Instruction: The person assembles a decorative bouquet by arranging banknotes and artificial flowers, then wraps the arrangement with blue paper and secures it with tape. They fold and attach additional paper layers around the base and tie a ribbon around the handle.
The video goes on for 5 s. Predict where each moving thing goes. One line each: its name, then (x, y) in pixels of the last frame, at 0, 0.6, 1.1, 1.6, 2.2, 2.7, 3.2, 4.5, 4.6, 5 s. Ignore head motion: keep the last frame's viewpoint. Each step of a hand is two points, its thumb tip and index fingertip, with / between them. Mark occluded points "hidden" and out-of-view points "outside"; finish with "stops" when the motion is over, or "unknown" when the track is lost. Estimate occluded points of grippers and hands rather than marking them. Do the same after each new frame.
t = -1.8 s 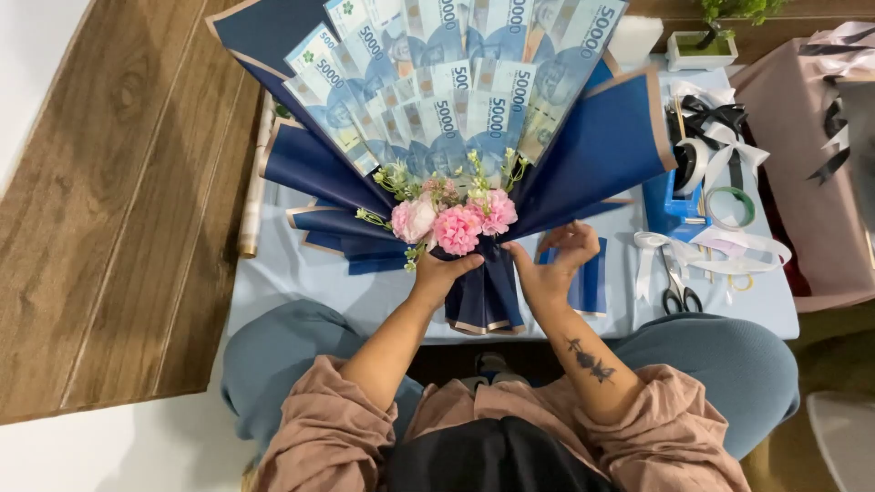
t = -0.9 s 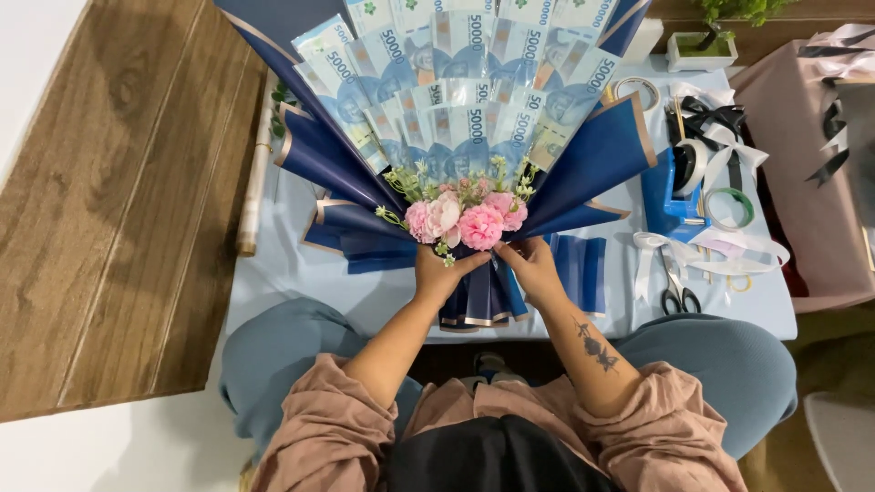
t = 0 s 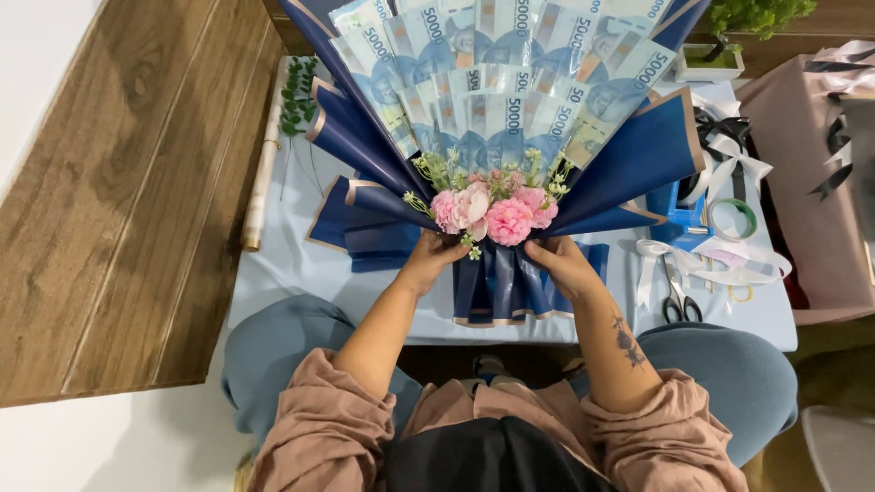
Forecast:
banknote and flower bouquet in blue wrap: (495, 148) (503, 154) (503, 156) (519, 156) (519, 173) (500, 191) stops
gold-edged blue paper sheet: (381, 246) (381, 246) (381, 246) (381, 246) (381, 246) (383, 245) (387, 247) (393, 277) (393, 267) (416, 253)
left hand: (470, 247)/(459, 214) (474, 251)/(458, 217) (470, 246)/(458, 217) (476, 254)/(464, 218) (429, 255)/(434, 240) (396, 260)/(396, 229) (393, 267)/(401, 247) (386, 270)/(360, 224) (375, 262)/(354, 224) (390, 241)/(385, 200)
right hand: (529, 246)/(533, 222) (522, 243)/(537, 218) (526, 244)/(536, 223) (514, 254)/(528, 225) (520, 255)/(529, 248) (501, 255)/(516, 254) (522, 260)/(538, 273) (610, 256)/(634, 249) (614, 256)/(633, 248) (587, 237)/(591, 227)

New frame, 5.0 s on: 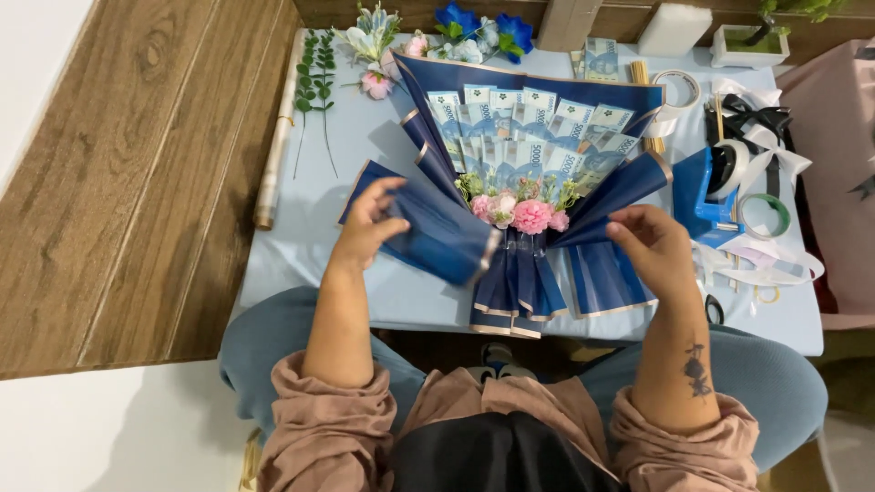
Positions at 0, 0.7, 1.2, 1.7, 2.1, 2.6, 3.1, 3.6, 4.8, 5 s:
gold-edged blue paper sheet: (440, 236) (522, 239) (515, 262) (515, 282) (512, 277) (508, 276) (514, 275) (516, 277) (511, 286) (518, 285)
left hand: (403, 223)/(400, 180) (504, 245)/(491, 216) (513, 243)/(506, 239) (507, 271)/(502, 256) (504, 259)/(505, 246) (504, 255)/(494, 228) (507, 260)/(501, 227) (514, 259)/(502, 220) (513, 251)/(507, 224) (511, 244)/(512, 224)
right hand: (608, 226)/(612, 216) (531, 235)/(539, 228) (523, 246)/(532, 248) (527, 278)/(543, 248) (522, 266)/(524, 247) (515, 263)/(521, 250) (524, 264)/(541, 236) (521, 260)/(532, 245) (524, 264)/(528, 253) (519, 259)/(525, 253)

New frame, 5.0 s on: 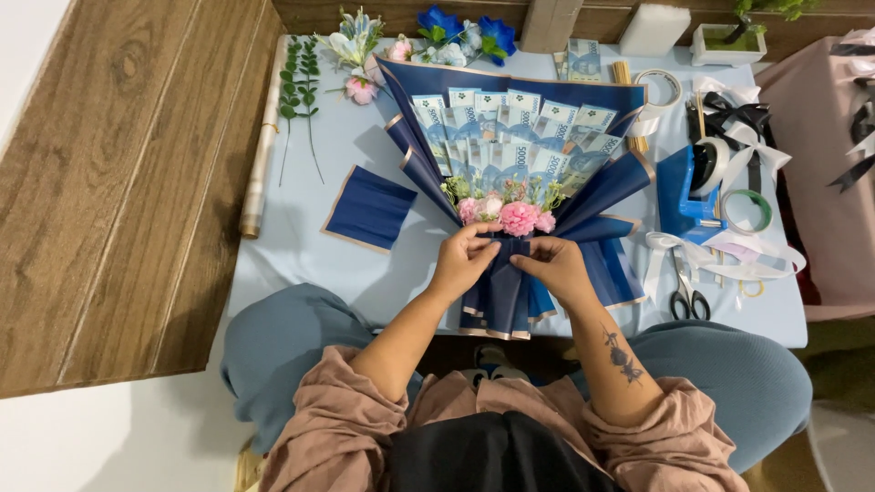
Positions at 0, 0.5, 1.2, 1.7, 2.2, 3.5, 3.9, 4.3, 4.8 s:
left hand: (499, 246)/(499, 226) (503, 263)/(499, 229) (505, 251)/(500, 248) (504, 261)/(505, 251) (503, 259)/(503, 250) (505, 272)/(510, 246) stops
right hand: (507, 261)/(513, 254) (513, 265)/(522, 252) (517, 251)/(524, 247) (532, 240)/(535, 237) (525, 256)/(515, 258) (701, 195)/(700, 197) (722, 210)/(728, 215) (743, 219)/(741, 223) (709, 204)/(708, 216)

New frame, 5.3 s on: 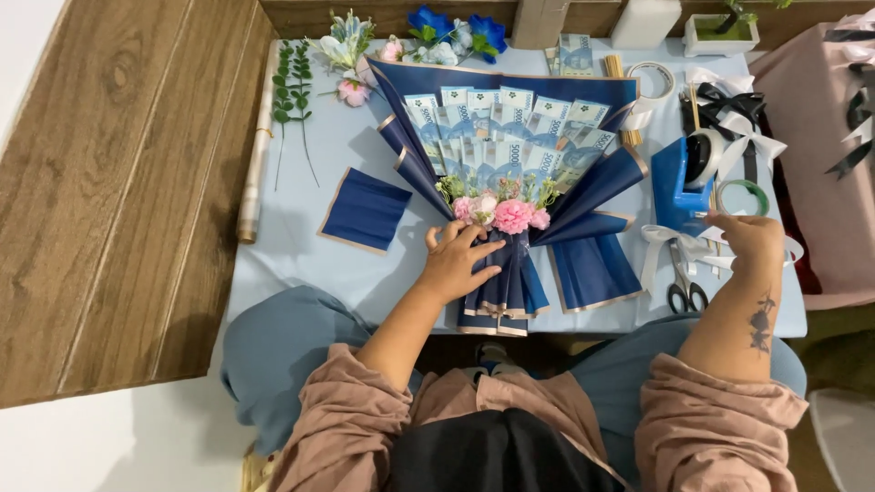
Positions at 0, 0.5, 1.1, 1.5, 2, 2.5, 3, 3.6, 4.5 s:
right hand: (705, 214)/(719, 226) (701, 220)/(709, 232) (567, 248)/(564, 195) (517, 250)/(518, 199) (514, 253)/(512, 198) (517, 251)/(517, 197) (550, 234)/(565, 176) (717, 198)/(716, 212) (703, 221)/(713, 243)

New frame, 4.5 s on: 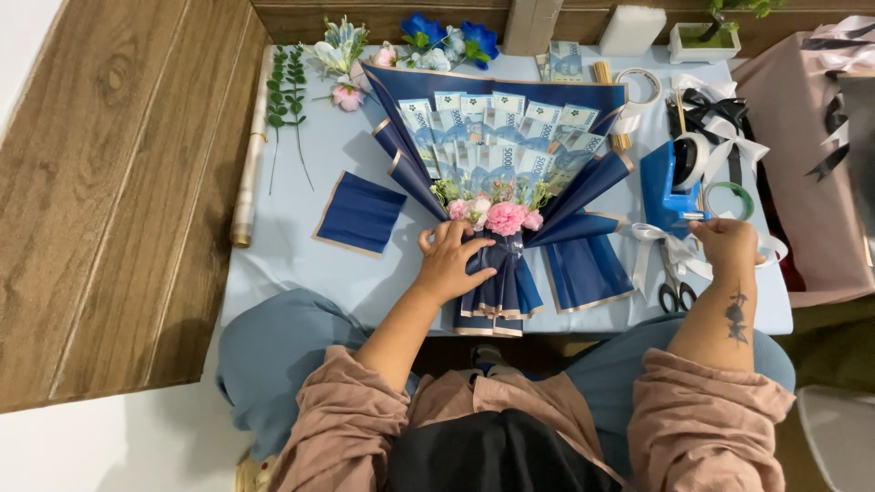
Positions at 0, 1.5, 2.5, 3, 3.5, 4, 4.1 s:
left hand: (492, 271)/(491, 244) (492, 275)/(482, 240) (487, 273)/(472, 253) (482, 270)/(476, 257) (462, 258)/(488, 248) (445, 270)/(485, 245) (446, 271)/(477, 242)
right hand: (690, 220)/(700, 241) (486, 248)/(478, 211) (489, 242)/(485, 209) (490, 249)/(497, 214) (529, 248)/(511, 249) (536, 257)/(511, 254) (553, 252)/(534, 247)

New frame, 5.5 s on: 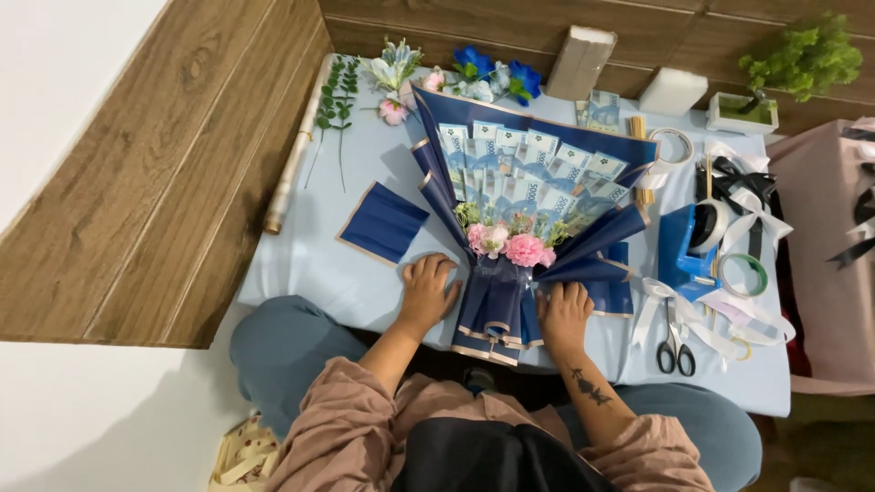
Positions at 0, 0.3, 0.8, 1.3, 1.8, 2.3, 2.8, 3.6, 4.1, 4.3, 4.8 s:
gold-edged blue paper sheet: (383, 223) (383, 223) (383, 223) (419, 246) (399, 235) (527, 307) (556, 323) (548, 327) (540, 337) (536, 342) (524, 352)
left hand: (460, 282)/(454, 267) (458, 281)/(454, 265) (428, 251)/(406, 225) (413, 241)/(416, 207) (384, 227)/(383, 223) (498, 291)/(493, 273) (535, 318)/(518, 320) (528, 316)/(519, 316) (526, 327)/(515, 292) (526, 331)/(519, 297) (520, 321)/(507, 322)
right hand: (539, 293)/(555, 293) (535, 296)/(553, 295) (535, 301)/(555, 297) (534, 298)/(555, 292) (577, 292)/(594, 282) (533, 292)/(555, 274) (560, 302)/(559, 283) (549, 299)/(554, 308) (534, 309)/(557, 294) (529, 316)/(544, 306) (519, 328)/(532, 299)

